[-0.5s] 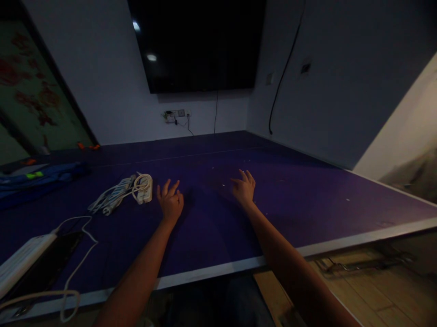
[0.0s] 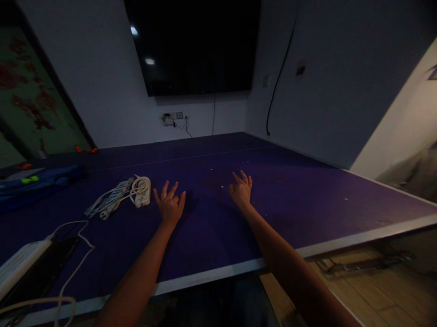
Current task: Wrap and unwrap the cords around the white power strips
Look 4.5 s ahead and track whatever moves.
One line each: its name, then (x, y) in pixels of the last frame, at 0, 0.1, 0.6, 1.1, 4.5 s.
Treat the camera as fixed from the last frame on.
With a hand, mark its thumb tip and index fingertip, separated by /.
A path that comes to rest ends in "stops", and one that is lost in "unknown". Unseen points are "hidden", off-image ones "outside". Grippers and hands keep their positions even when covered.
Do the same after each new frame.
left hand: (185, 195)/(184, 201) (186, 195)/(185, 199) (177, 202)/(186, 188) (178, 205)/(186, 203) unknown

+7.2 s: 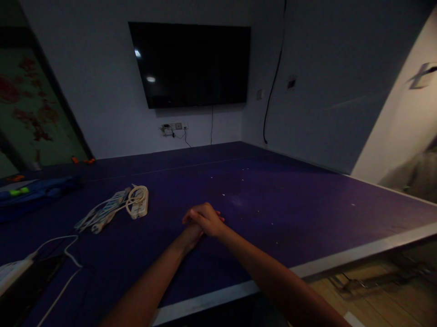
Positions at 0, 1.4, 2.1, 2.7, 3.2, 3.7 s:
left hand: (212, 216)/(215, 217) (194, 206)/(197, 232) (191, 202)/(195, 224) (189, 198)/(193, 204) (187, 201)/(201, 199) (181, 197)/(202, 196)
right hand: (193, 207)/(185, 223) (203, 198)/(194, 220) (204, 198)/(192, 219) (196, 204)/(192, 201) (191, 228)/(175, 218) (193, 219)/(180, 209)

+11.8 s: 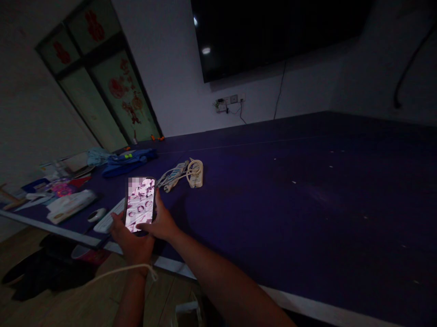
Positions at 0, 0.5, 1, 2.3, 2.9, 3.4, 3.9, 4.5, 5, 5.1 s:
black smartphone: (140, 205) (141, 205) (141, 205) (143, 207) (145, 207) (146, 207) (149, 207) (145, 207) stops
left hand: (153, 223)/(111, 214) (154, 223)/(114, 212) (151, 224)/(114, 211) (158, 222)/(116, 211) (158, 223)/(118, 210) (159, 223)/(121, 210) (159, 223)/(127, 210) (160, 222)/(119, 211) stops
right hand: (133, 231)/(156, 189) (136, 229)/(159, 189) (137, 231)/(160, 190) (150, 211)/(153, 189) (153, 206)/(162, 187) (154, 204)/(163, 182) (151, 204)/(152, 188) (149, 215)/(159, 181) (143, 227)/(158, 184) (141, 229)/(158, 184)

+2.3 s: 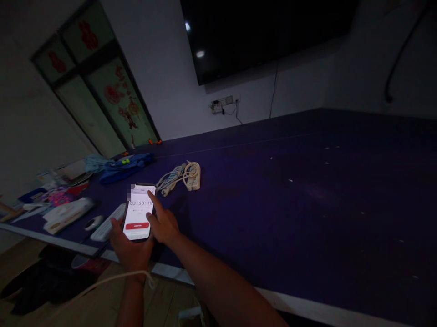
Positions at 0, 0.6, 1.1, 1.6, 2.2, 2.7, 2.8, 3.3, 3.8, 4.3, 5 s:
left hand: (155, 228)/(111, 218) (156, 229)/(114, 218) (157, 228)/(116, 218) (157, 229)/(123, 217) (157, 228)/(115, 219) stops
right hand: (147, 216)/(150, 194) (150, 211)/(158, 191) (150, 209)/(159, 186) (147, 210)/(148, 193) (146, 221)/(155, 186) (139, 233)/(154, 188) (138, 236)/(154, 189) (137, 237)/(153, 189) (137, 239)/(154, 189) (137, 239)/(153, 189) (142, 234)/(152, 190)

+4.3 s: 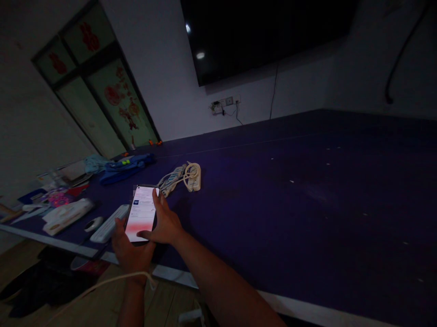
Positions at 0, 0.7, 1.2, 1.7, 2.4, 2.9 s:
left hand: (155, 231)/(116, 220) (155, 231)/(116, 220) (158, 230)/(116, 220) (158, 229)/(128, 217) (156, 230)/(121, 218) (154, 230)/(119, 219)
right hand: (137, 241)/(154, 190) (142, 236)/(153, 191) (149, 217)/(163, 186) (153, 208)/(159, 187) (142, 227)/(151, 191) (142, 231)/(153, 190)

